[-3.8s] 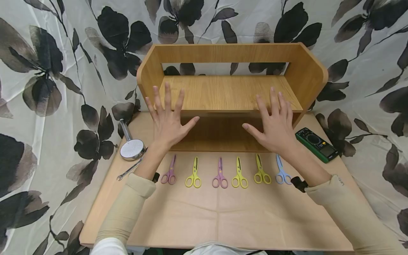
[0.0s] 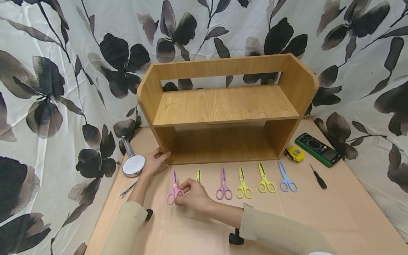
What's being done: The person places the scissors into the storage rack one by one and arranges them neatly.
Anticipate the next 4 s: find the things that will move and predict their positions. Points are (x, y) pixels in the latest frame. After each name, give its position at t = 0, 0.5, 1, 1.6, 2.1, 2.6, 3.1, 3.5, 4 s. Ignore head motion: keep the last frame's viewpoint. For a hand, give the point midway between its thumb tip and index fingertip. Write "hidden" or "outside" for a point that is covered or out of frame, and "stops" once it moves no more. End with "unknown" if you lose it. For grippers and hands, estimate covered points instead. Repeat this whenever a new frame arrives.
pink craft scissors: (175, 188) (173, 167) (171, 124) (167, 108) (163, 112) stops
right hand: (176, 198) (174, 176) (171, 133) (165, 113) (160, 117) (162, 119) (161, 120) (161, 121) (169, 125)

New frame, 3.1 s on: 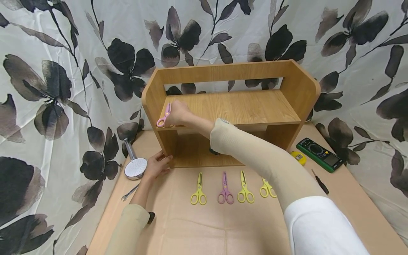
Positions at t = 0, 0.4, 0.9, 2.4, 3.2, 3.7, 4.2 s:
yellow craft scissors: (199, 191) (199, 191) (199, 191) (199, 191) (213, 183) stops
right hand: (166, 122) (166, 123) (174, 128) (203, 196) stops

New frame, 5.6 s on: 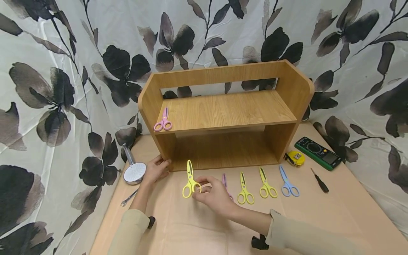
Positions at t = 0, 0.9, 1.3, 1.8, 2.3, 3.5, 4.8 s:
yellow craft scissors: (191, 181) (188, 123) (186, 116) stops
right hand: (192, 190) (188, 131) (185, 121) (184, 122) (187, 122) (189, 126) (224, 177)

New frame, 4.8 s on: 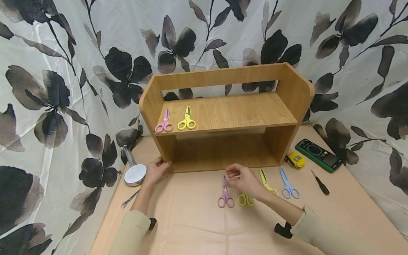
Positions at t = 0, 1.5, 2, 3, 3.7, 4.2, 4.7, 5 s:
pink craft scissors: (226, 193) (224, 193) (224, 192) (221, 192) (216, 182) (212, 165) (209, 132) (208, 119)
right hand: (224, 178) (226, 199) (225, 199) (223, 199) (218, 192) (214, 176) (210, 142) (208, 128)

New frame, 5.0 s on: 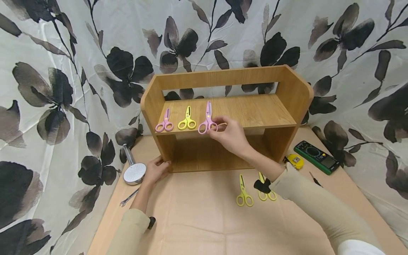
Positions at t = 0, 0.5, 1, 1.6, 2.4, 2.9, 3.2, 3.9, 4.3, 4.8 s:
right hand: (209, 128) (208, 122) (208, 122) (210, 123) (212, 125) (219, 132) (233, 144) (243, 193) (245, 199) (246, 200)

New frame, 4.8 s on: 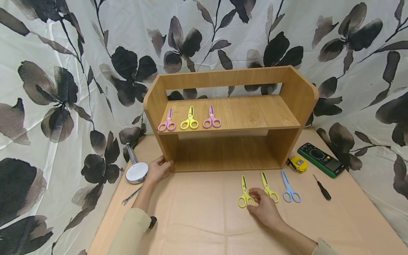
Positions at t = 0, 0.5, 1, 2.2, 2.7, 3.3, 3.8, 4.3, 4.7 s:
yellow craft scissors: (245, 193) (245, 194) (245, 194) (244, 188) (243, 174) (239, 148) (238, 121) (233, 115) (232, 115)
right hand: (248, 201) (248, 201) (250, 200) (247, 195) (246, 181) (243, 158) (241, 129) (235, 118) (234, 119)

